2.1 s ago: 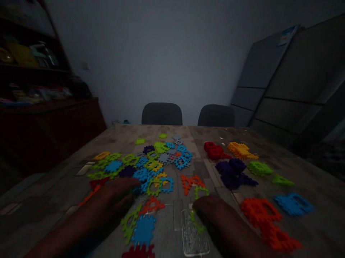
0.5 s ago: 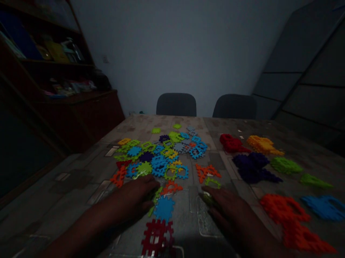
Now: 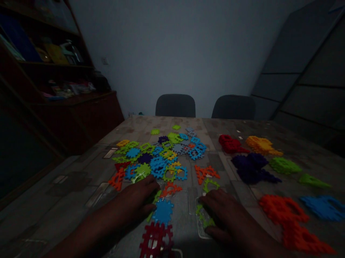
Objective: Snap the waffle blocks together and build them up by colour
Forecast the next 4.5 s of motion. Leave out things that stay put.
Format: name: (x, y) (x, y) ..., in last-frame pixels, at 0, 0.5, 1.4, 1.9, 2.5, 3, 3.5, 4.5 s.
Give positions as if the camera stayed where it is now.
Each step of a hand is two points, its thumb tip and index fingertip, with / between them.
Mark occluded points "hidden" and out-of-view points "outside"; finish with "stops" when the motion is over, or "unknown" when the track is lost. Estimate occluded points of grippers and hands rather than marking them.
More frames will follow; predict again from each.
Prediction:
green square frame block: (211, 185) (211, 185) (211, 185) (211, 185) (211, 185) (209, 186) (208, 192) (215, 195)
green triangle block: (155, 201) (155, 196) (173, 207) (183, 219) stops
green square frame block: (142, 171) (142, 171) (142, 171) (142, 171) (142, 171) (142, 171) (144, 177) (155, 180)
left hand: (152, 204)/(159, 193) (147, 203)/(160, 189) (165, 211)/(181, 191) (177, 226)/(192, 202) (160, 212)/(174, 201) (138, 173)/(143, 169) (141, 186)/(147, 172) (148, 185)/(156, 170)
right hand: (212, 229)/(197, 206) (217, 234)/(198, 197) (216, 236)/(200, 192) (221, 233)/(199, 193) (226, 233)/(201, 194) (222, 201)/(209, 186) (219, 206)/(208, 181) (221, 200)/(212, 195)

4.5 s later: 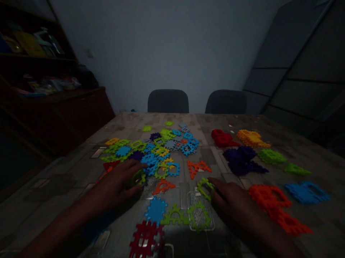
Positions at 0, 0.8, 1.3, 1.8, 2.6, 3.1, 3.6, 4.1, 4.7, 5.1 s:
green square frame block: (139, 178) (149, 187) (146, 189) (146, 190) (193, 210) (203, 214) (199, 213) (204, 208) (205, 203) (208, 205)
green square block with arched opening: (162, 170) (162, 170) (162, 170) (162, 170) (162, 170) (162, 170) (162, 170) (162, 170) (166, 170) (197, 193)
left hand: (138, 183)/(147, 168) (146, 194)/(156, 174) (138, 196)/(151, 179) (140, 199)/(152, 179) (186, 226)/(196, 185) (186, 231)/(193, 191) (171, 229)/(186, 199) (169, 197)/(175, 179) (162, 177)/(172, 159) (195, 204)/(201, 176)
right hand: (212, 193)/(204, 189) (214, 205)/(201, 181) (212, 232)/(188, 195) (213, 229)/(187, 196) (218, 199)/(205, 173) (218, 228)/(193, 188) (214, 229)/(189, 192) (217, 223)/(193, 188) (217, 214)/(199, 180) (219, 195)/(208, 170)

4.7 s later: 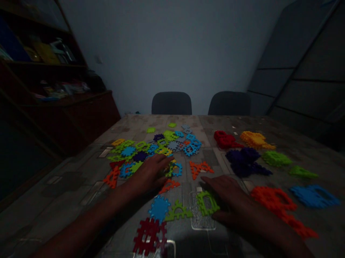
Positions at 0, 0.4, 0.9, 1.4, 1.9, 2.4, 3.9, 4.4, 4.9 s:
green square block with arched opening: (169, 170) (198, 192) (206, 204) (203, 204) (205, 205) (207, 199) (206, 200) stops
green triangle block: hidden hidden hidden hidden hidden hidden (116, 157) (113, 158) (138, 173)
left hand: (165, 177)/(174, 160) (197, 204)/(203, 176) (178, 203)/(183, 179) (180, 211)/(189, 200) (136, 161)/(139, 156) (155, 157)/(155, 152) (120, 160)/(121, 157) (115, 160)/(114, 156) (132, 179)/(137, 167)
right hand: (219, 215)/(201, 181) (221, 196)/(210, 170) (216, 224)/(196, 184) (214, 216)/(194, 188) (222, 208)/(200, 190) (213, 198)/(207, 175) (210, 200)/(206, 187) (224, 204)/(209, 177) (226, 206)/(203, 185)

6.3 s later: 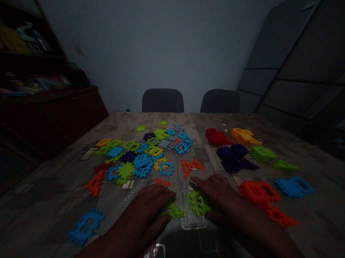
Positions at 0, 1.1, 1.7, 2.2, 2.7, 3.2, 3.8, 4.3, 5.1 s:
green square block with arched opening: (198, 203) (198, 202) (198, 201) (197, 202) (197, 202) (196, 203) (220, 197) (268, 186) (264, 164)
left hand: (166, 213)/(177, 197) (190, 219)/(188, 196) (193, 216)/(193, 193) (193, 221)/(193, 191) (192, 217)/(192, 190) (192, 216)/(194, 192) (210, 208)/(218, 186) (265, 200)/(258, 180) (252, 162)/(249, 158)
right hand: (214, 214)/(191, 180) (212, 214)/(190, 178) (210, 217)/(190, 184) (208, 217)/(189, 180) (207, 216)/(187, 180) (207, 218)/(187, 181) (232, 218)/(208, 172) (273, 206)/(253, 165) (270, 176)/(252, 154)

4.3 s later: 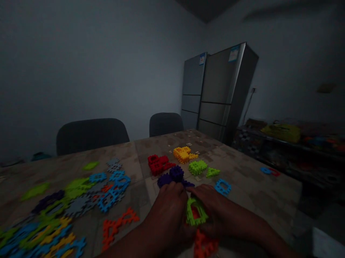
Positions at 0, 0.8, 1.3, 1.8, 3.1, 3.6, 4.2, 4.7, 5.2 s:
green square block with arched opening: (196, 211) (200, 179) (201, 181) (201, 181) (203, 179) stops
left hand: (196, 230)/(190, 206) (188, 183)/(185, 180) (188, 181)/(189, 181) (196, 198)/(192, 198) (200, 194)/(196, 195) (159, 206)/(159, 211) outside outside outside
right hand: (204, 233)/(182, 192) (206, 189)/(191, 171) (209, 185)/(196, 172) (210, 184)/(207, 188) (222, 170)/(215, 170) (220, 170)/(212, 167) (208, 190)/(202, 181) outside outside

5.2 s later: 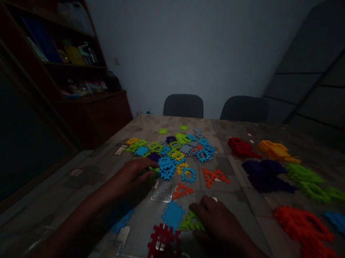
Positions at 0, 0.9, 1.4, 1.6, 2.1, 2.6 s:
green triangle block: (193, 219) (209, 203) (219, 223) (221, 227) (220, 218) (198, 216)
green solid square block: (156, 172) (156, 172) (153, 176) (154, 178) (156, 183) (152, 190)
left hand: (152, 171)/(159, 168) (147, 170)/(152, 162) (148, 178)/(158, 165) (149, 185)/(160, 168) (151, 189)/(162, 171) (145, 193)/(158, 173)
right hand: (199, 235)/(187, 207) (214, 206)/(205, 194) (218, 211)/(206, 210) (222, 213)/(209, 214) (234, 224)/(220, 212) (204, 230)/(197, 212)

